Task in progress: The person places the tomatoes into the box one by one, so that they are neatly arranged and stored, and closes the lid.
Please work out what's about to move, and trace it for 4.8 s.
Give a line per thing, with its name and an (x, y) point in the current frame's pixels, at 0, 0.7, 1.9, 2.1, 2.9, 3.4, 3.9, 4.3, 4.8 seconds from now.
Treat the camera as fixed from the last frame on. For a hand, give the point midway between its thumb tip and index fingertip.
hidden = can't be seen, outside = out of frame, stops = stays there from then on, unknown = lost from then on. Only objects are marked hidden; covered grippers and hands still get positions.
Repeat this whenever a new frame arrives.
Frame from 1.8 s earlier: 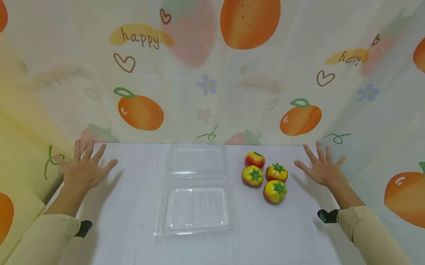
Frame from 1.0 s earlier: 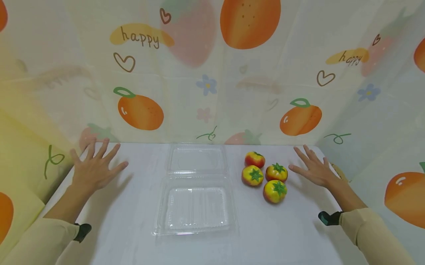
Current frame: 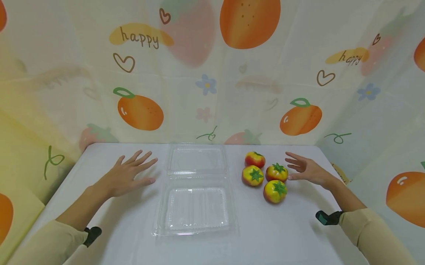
yellow-red tomato: (277, 173) (277, 173) (278, 172) (280, 172) (277, 162) (256, 161) (234, 170) (221, 177) (203, 184)
left hand: (152, 169) (160, 175) (163, 177) stops
right hand: (281, 164) (275, 169) (276, 170) (278, 169) (276, 160) (255, 159) (233, 168) (219, 175) (201, 183)

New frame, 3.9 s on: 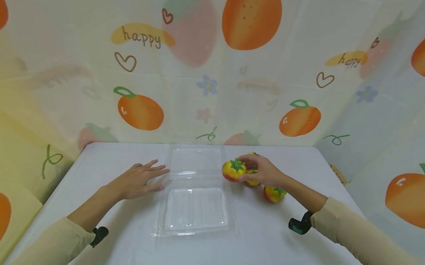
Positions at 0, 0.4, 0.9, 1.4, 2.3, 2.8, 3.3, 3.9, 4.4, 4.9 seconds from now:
yellow-red tomato: (234, 170) (221, 177) (203, 184) (191, 188) (178, 193) stops
right hand: (233, 169) (220, 175) (202, 183) (188, 188) (175, 193) (178, 192) (202, 188) (249, 179) (271, 181) (273, 187)

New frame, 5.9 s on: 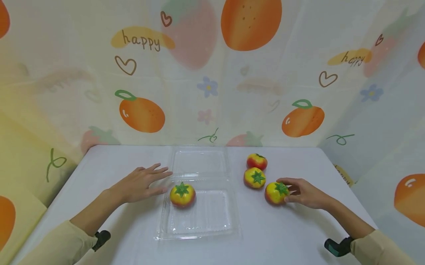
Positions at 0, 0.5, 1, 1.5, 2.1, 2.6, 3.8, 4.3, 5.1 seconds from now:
yellow-red tomato: (277, 194) (279, 187) (267, 176) (242, 186) (224, 201) (204, 218) (178, 219) stops
right hand: (274, 190) (277, 184) (265, 175) (241, 184) (222, 197) (202, 213) (179, 216) (178, 217) (224, 174)

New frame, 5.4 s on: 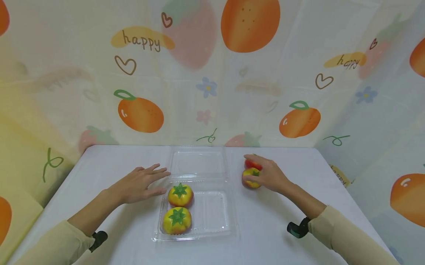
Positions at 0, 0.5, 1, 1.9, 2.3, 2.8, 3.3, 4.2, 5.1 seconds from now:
yellow-red tomato: (251, 178) (251, 178) (252, 178) (252, 181) (253, 184) (245, 180) (237, 176) (221, 187) (217, 196)
right hand: (240, 168) (248, 174) (249, 178) (250, 179) (250, 182) (243, 178) (234, 174) (218, 186) (213, 195)

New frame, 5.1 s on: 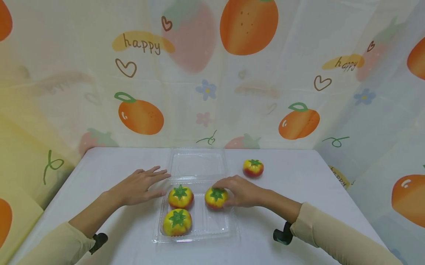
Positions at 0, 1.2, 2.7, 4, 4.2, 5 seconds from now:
yellow-red tomato: (253, 169) (253, 169) (253, 169) (246, 179) (243, 180) (228, 196)
right hand: (213, 196) (241, 161) (251, 167) (243, 178) (239, 180) (224, 196)

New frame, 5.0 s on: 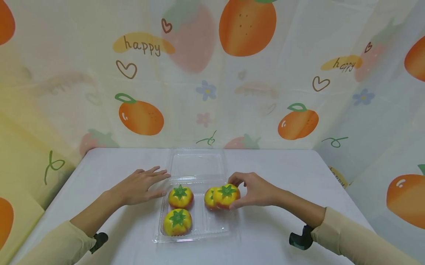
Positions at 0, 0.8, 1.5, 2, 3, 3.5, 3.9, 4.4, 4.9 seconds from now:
yellow-red tomato: (227, 196) (221, 211) (218, 217) stops
right hand: (224, 196) (218, 212) (215, 217) (217, 217) (220, 207) (225, 170) (224, 164) (223, 165) (225, 159)

